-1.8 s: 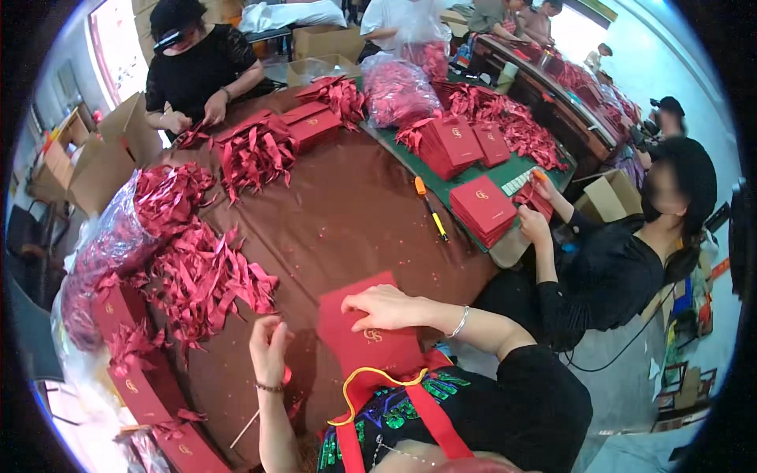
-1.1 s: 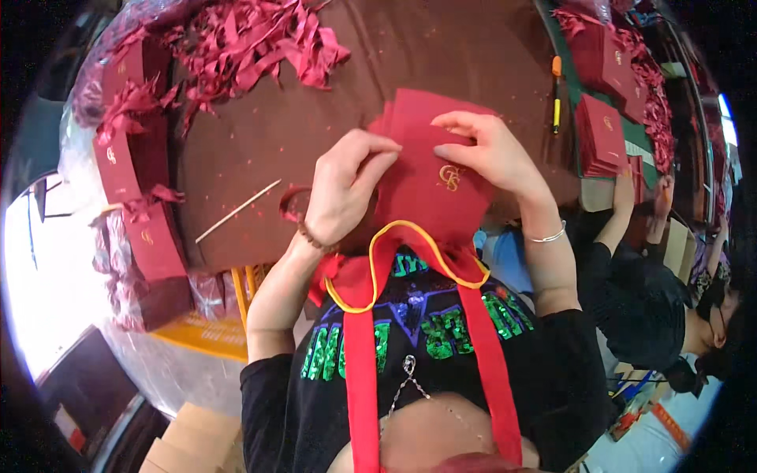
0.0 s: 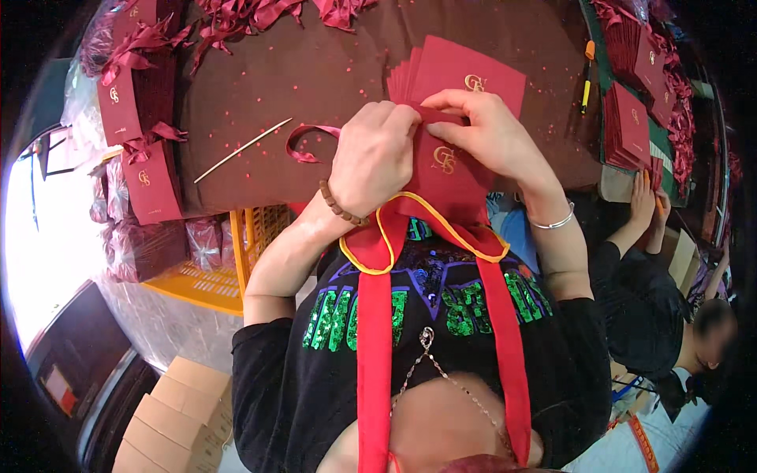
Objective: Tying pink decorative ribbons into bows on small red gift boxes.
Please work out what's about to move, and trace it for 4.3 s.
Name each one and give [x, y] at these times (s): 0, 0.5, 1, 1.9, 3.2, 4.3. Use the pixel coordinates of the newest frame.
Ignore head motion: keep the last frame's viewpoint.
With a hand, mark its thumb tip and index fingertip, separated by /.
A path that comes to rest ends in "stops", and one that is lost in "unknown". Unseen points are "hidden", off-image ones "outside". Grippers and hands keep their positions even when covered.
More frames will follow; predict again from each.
red paper gift bag with gold logo: [447, 166] [431, 178] [423, 191] [414, 169] [445, 163] [433, 166]
pink satin ribbon: [303, 137] [297, 138] [344, 152] [365, 148] [323, 144] [416, 103]
left hand: [411, 126]/[414, 118] [408, 116]/[402, 107] [419, 151]/[414, 158] [403, 44]/[402, 49] [266, 206]/[275, 124] [432, 145]/[438, 132]
right hand: [434, 129]/[425, 106] [433, 145]/[432, 121] [428, 164]/[433, 145] [429, 153]/[424, 131] [493, 143]/[494, 133] [457, 146]/[453, 130]

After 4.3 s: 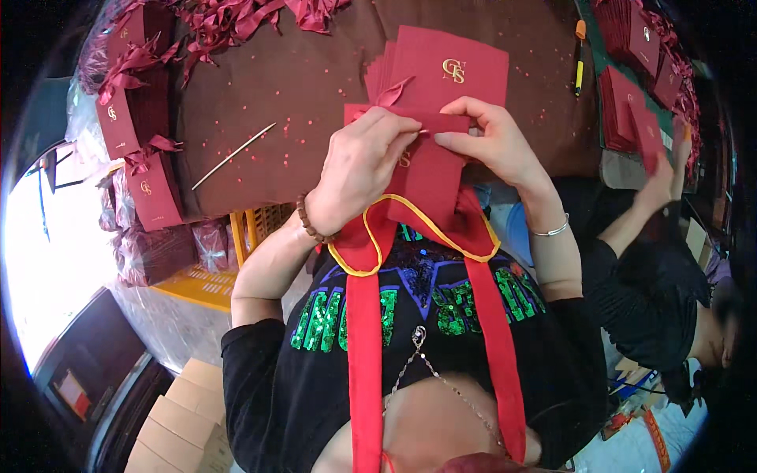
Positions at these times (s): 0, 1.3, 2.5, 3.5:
red paper gift bag with gold logo: [414, 160] [420, 161] [410, 164] [381, 165]
pink satin ribbon: [390, 97] [396, 95] [394, 90] [338, 181]
left hand: [410, 138]/[415, 124] [419, 133]/[422, 127] [421, 131]/[417, 118] [393, 114]/[386, 123]
right hand: [439, 138]/[435, 122] [444, 142]/[439, 120] [434, 145]/[428, 120] [411, 145]/[410, 123]

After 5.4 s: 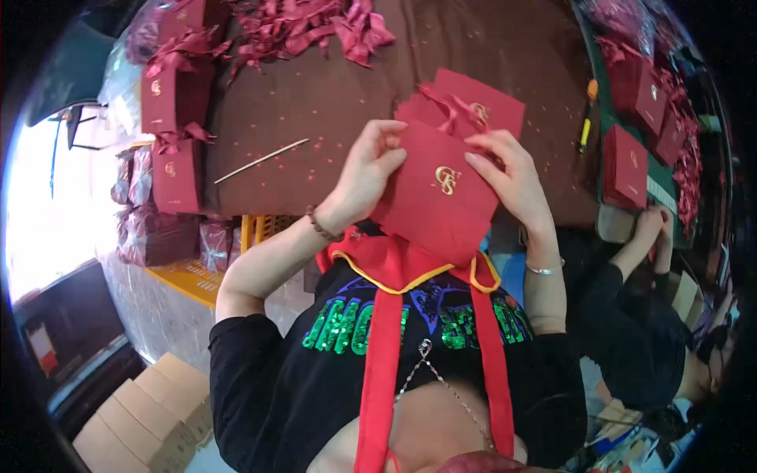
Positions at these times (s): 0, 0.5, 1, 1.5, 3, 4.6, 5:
red paper gift bag with gold logo: [438, 192] [452, 181] [464, 149] [443, 195] [440, 201] [421, 214] [419, 212]
pink satin ribbon: [452, 111] [494, 103] [488, 70] [440, 124] [440, 121] [438, 141] [445, 141]
pink satin ribbon: hidden hidden [314, 88] [252, 147] [322, 138] [371, 176] [374, 186]
left hand: [402, 149]/[404, 127] [312, 53]/[306, 47] [292, 120]/[285, 116] [335, 73]/[332, 68] [417, 160]/[424, 147] [417, 161]/[414, 157] [418, 174]/[412, 168]
right hand: [472, 158]/[473, 141] [486, 146]/[495, 137] [489, 120]/[492, 113] [462, 170]/[470, 154] [452, 165]/[447, 147] [430, 186]/[435, 172] [432, 187]/[434, 174]

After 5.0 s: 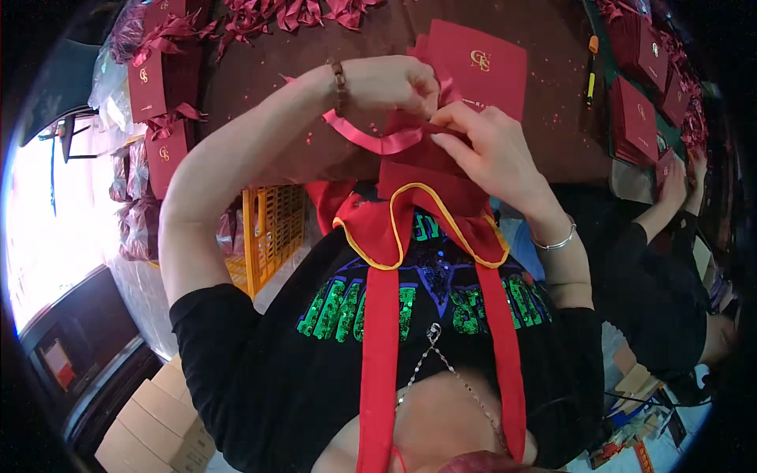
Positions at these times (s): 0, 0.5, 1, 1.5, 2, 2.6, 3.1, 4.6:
red paper gift bag with gold logo: [426, 166] [432, 170] [444, 163] [445, 153] [441, 149] [443, 158] [444, 162] [424, 162]
pink satin ribbon: [447, 90] [442, 87] [465, 95] [472, 83] [450, 78] [448, 78] [443, 77] [443, 72]
pink satin ribbon: [376, 142] [405, 147] [393, 125] [358, 111] [422, 80] [416, 80] [413, 80] [425, 167]
left hand: [422, 126]/[415, 122] [416, 104]/[412, 95] [356, 87]/[360, 71] [269, 73]/[289, 57] [431, 130]/[428, 124] [446, 133]/[433, 132] [447, 130]/[438, 128] [451, 116]/[442, 121]
right hand: [438, 137]/[439, 123] [445, 141]/[450, 120] [498, 156]/[500, 142] [495, 144]/[496, 123] [472, 140]/[474, 119] [471, 144]/[471, 123] [468, 143]/[467, 121] [462, 149]/[467, 126]

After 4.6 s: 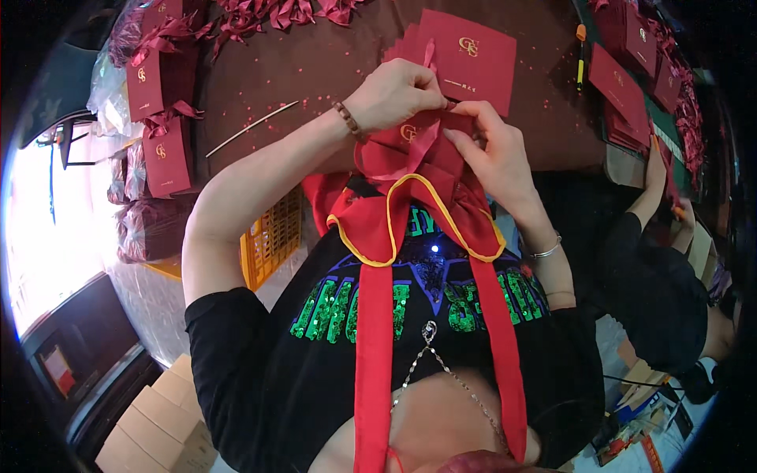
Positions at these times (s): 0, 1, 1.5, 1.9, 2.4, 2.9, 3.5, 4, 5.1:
red paper gift bag with gold logo: [414, 148] [402, 146] [396, 148] [391, 146] [381, 107] [218, 166] [158, 161] [161, 156] [157, 150]
red paper gift bag with gold logo: [467, 59] [467, 59] [467, 59] [467, 59] [467, 59] [467, 59] [459, 59] [461, 72] [439, 80]
pink satin ribbon: [429, 59] [424, 88] [426, 99] [400, 67] [414, 33] [237, 94] [170, 116] [173, 120] hidden
pink satin ribbon: [416, 154] [401, 158] [396, 159] [387, 114] [399, 64] [233, 129] [162, 129] [159, 129] [150, 125]
left hand: [440, 102]/[431, 108] [387, 65]/[376, 66] [418, 78]/[414, 75] [397, 18]/[398, 26] [347, 96]/[344, 56] [198, 175]/[190, 143] [179, 143]/[172, 124] [184, 138]/[170, 126] [204, 17]/[209, 7]
right hand: [452, 132]/[455, 109] [449, 141]/[453, 124] [443, 139]/[448, 122] [422, 161]/[432, 112] [437, 112]/[461, 68] [354, 135]/[351, 105] [469, 36]/[470, 23] [456, 52]/[471, 26] [437, 43]/[443, 27]

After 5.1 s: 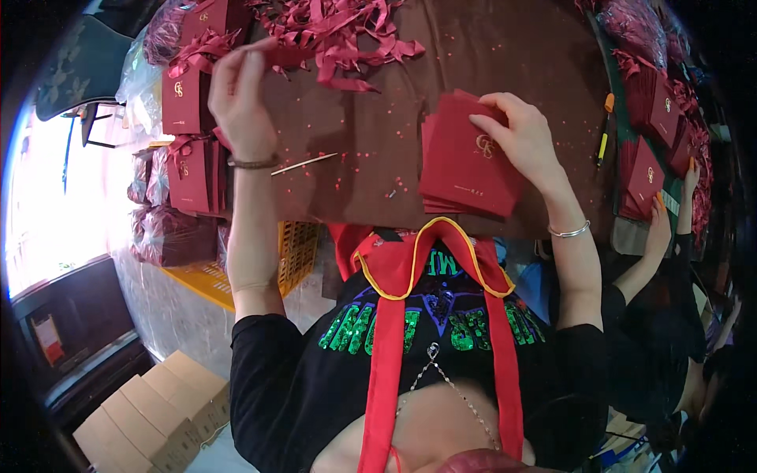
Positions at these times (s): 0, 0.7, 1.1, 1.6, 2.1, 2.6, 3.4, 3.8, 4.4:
red paper gift bag with gold logo: [473, 156] [469, 193] [467, 193] [460, 204] [458, 207] [459, 213] [431, 226] stops
pink satin ribbon: [284, 50] [377, 139] [371, 139] [369, 138] [371, 138] [371, 139] [409, 200] [395, 206] [401, 203]
left hand: [254, 57]/[259, 46] [446, 169]/[451, 159] [441, 160]/[447, 152] [442, 168]/[444, 165] [441, 170]/[441, 167] [440, 181]/[443, 175] [431, 177]/[427, 177] [409, 202]/[406, 196] [424, 169]/[422, 161]
right hand: [476, 119]/[484, 100] [476, 165]/[476, 154] [472, 170]/[467, 149] [465, 181]/[457, 161] [460, 185]/[452, 166] [461, 184]/[454, 162] [441, 208]/[445, 198] [431, 221]/[437, 210] [440, 209]/[444, 197]

